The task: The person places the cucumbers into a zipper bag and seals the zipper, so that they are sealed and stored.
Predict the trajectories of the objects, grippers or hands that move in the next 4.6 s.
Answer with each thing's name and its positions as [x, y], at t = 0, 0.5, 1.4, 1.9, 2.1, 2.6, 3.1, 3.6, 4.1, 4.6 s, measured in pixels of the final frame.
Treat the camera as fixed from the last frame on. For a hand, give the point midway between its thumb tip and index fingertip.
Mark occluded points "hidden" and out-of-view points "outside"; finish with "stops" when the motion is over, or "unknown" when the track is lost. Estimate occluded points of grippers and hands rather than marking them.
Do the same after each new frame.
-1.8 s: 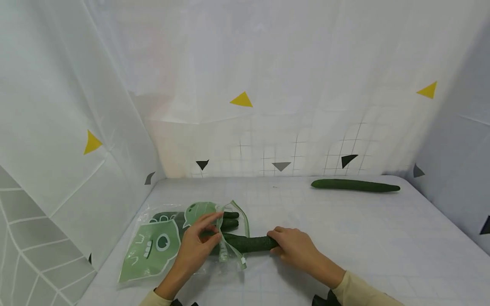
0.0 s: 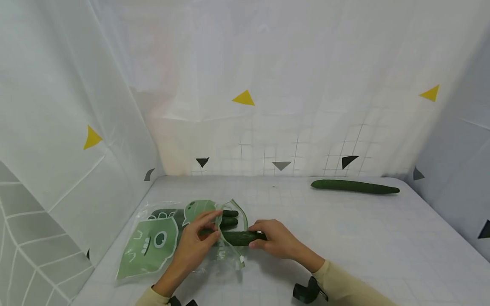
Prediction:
dark green cucumber: [230, 238] [231, 239] [231, 239] [230, 240] [231, 242] [235, 247] stops
right hand: [252, 239] [243, 241] [234, 241] [231, 243] [231, 245] [233, 239] [273, 217] [306, 200] [329, 190] [342, 187]

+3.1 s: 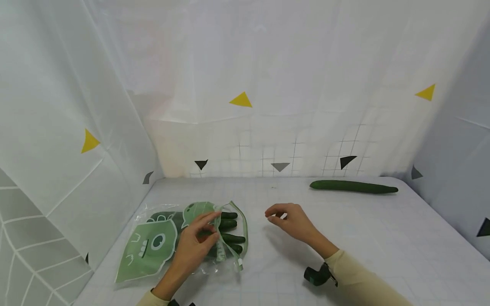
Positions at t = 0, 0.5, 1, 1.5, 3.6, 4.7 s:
dark green cucumber: [354, 186] [354, 186] [354, 186] [354, 186] [352, 191] [351, 198]
right hand: [271, 217] [304, 201] [327, 190] [340, 187] [383, 195] [382, 205]

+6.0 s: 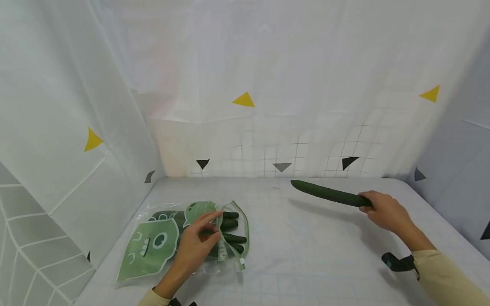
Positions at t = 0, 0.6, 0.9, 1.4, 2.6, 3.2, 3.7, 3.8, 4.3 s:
dark green cucumber: [336, 196] [326, 199] [320, 202] [306, 209] [276, 220] [265, 222] [256, 223] [254, 222] [243, 223]
right hand: [366, 205] [356, 208] [351, 210] [336, 214] [306, 222] [296, 224] [288, 224] [286, 224] [277, 224]

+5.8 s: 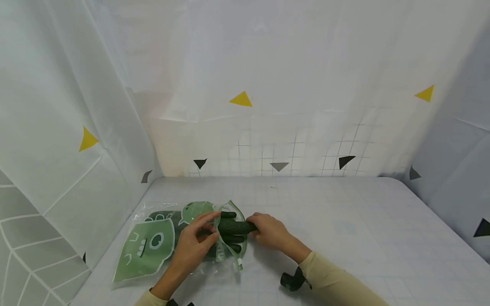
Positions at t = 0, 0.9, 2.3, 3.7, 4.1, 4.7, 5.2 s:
right hand: [253, 229] [265, 232] [257, 230] [243, 227] [240, 225] [243, 210] [244, 204]

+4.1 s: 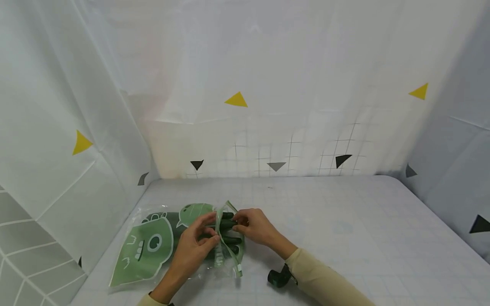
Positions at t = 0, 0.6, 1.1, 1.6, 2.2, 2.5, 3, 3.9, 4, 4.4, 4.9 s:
left hand: [224, 224] [224, 225] [228, 229] [240, 252] [243, 267] [241, 263] [239, 263] [238, 285] [238, 287] [240, 280] [241, 278]
right hand: [237, 226] [240, 210] [241, 204] [245, 201] [243, 216] [243, 228] [245, 240] [246, 261] [246, 266] [246, 264] [245, 272]

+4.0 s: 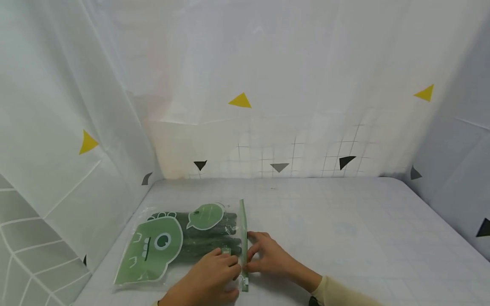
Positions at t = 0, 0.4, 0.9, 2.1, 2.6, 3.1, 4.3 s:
right hand: [250, 266] [250, 264] [248, 272] [248, 265] [247, 260] [247, 253] [247, 240]

